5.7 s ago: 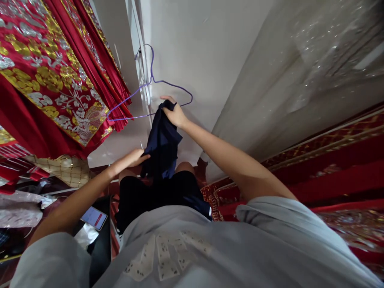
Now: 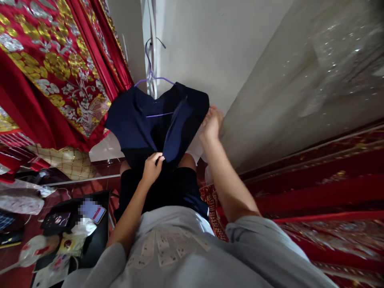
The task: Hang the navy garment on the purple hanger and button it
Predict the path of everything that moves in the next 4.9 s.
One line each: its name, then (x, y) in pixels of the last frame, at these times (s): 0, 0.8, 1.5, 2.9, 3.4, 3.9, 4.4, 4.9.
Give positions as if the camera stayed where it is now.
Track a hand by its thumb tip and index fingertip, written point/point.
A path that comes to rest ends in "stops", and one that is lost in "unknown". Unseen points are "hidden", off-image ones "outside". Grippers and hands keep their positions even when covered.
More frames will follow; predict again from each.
navy garment: (160, 128) (161, 124) (160, 128) (167, 120) (161, 129) (149, 154) (151, 147) (163, 168)
left hand: (163, 156)/(166, 157) (161, 157)/(156, 152) (163, 150)/(154, 148) (155, 134)/(154, 115) (138, 109)/(131, 97) (129, 134)/(129, 133) (162, 164)/(175, 153) (160, 154)/(164, 155)
right hand: (210, 114)/(211, 109) (163, 162)/(162, 158) (160, 159)/(161, 160) (207, 58)/(201, 71) (200, 107)/(205, 114) (169, 136)/(171, 134) (156, 127)/(154, 138) (157, 158)/(158, 158)

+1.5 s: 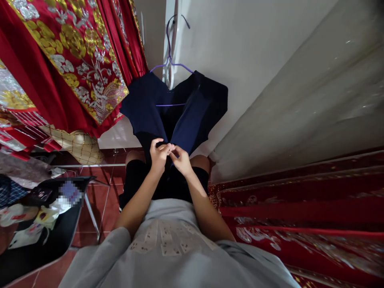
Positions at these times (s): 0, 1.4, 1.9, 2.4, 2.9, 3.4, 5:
navy garment: (172, 118) (180, 110) (172, 120) (157, 145) (161, 137) (171, 160) (171, 114)
purple wire hanger: (170, 80) (170, 80) (170, 80) (170, 80) (170, 80) (170, 80) (174, 68)
left hand: (172, 142)/(163, 140) (165, 124)/(166, 104) (150, 96)/(143, 83) (138, 123)/(138, 122) (172, 156)/(187, 145) (170, 146)/(172, 147) (131, 79)/(125, 89)
right hand: (168, 151)/(169, 152) (241, 35)/(229, 53) (218, 99)/(223, 107) (180, 128)/(182, 127) (169, 116)/(165, 128) (166, 149)/(167, 149) (224, 85)/(220, 81)

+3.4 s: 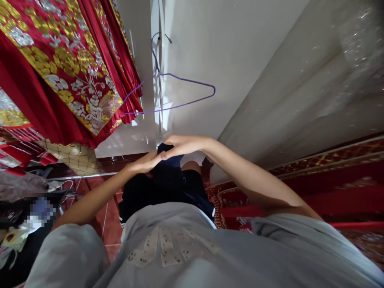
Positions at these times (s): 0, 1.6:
navy garment: (168, 164) (165, 119)
purple wire hanger: (163, 91) (160, 80)
left hand: (166, 150)/(169, 151) (124, 89)/(119, 98)
right hand: (162, 154)/(163, 154) (212, 90)/(208, 86)

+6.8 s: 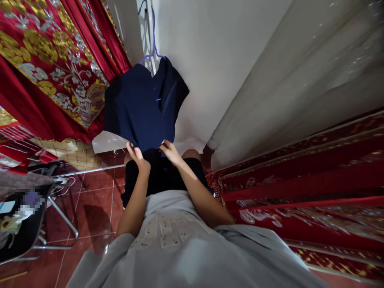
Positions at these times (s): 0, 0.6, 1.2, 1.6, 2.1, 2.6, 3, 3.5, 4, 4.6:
navy garment: (147, 108) (148, 108) (155, 107) (155, 108) (161, 113) (164, 110) (172, 125) (170, 154) (157, 131) (160, 125)
purple wire hanger: (152, 66) (152, 66) (152, 66) (152, 66) (152, 66) (152, 66) (152, 66) (152, 66) (152, 66) (180, 58)
left hand: (135, 145)/(135, 137) (132, 147)/(115, 144) (162, 148)/(162, 148) (166, 134)/(169, 135) (163, 79)/(157, 82) unknown
right hand: (158, 146)/(159, 147) (161, 143)/(166, 150) (164, 127)/(163, 130) (161, 52)/(159, 66) (157, 75)/(162, 86) (159, 126)/(160, 131) (163, 129)/(166, 131) (169, 134)/(166, 135) (163, 94)/(168, 98) (182, 96)/(195, 101)

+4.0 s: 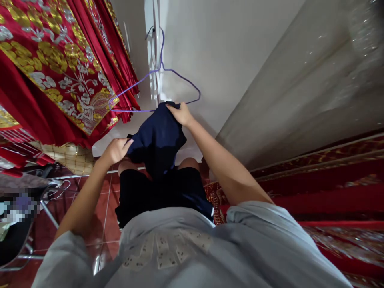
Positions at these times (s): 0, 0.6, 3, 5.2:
navy garment: (158, 140) (162, 135) (168, 121) (159, 121)
purple wire hanger: (160, 88) (185, 79) (161, 74) (153, 82)
left hand: (134, 143)/(129, 148) (136, 95)/(138, 94) (125, 91)/(125, 90) (158, 146)/(155, 147)
right hand: (166, 105)/(170, 109) (185, 108)/(197, 115) unknown

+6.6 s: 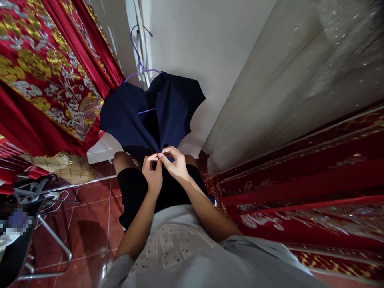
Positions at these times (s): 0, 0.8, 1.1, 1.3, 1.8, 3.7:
navy garment: (154, 116) (151, 116) (152, 115) (151, 116) (145, 123) (167, 152)
left hand: (160, 158)/(160, 158) (157, 159)/(156, 157) (162, 158)/(159, 156) (160, 158)/(155, 155) (162, 157)/(162, 161) (139, 135)/(143, 138)
right hand: (160, 154)/(160, 156) (158, 155)/(157, 156) (164, 153)/(165, 157) (161, 152)/(160, 155) (147, 85)/(153, 95) (160, 144)/(164, 144)

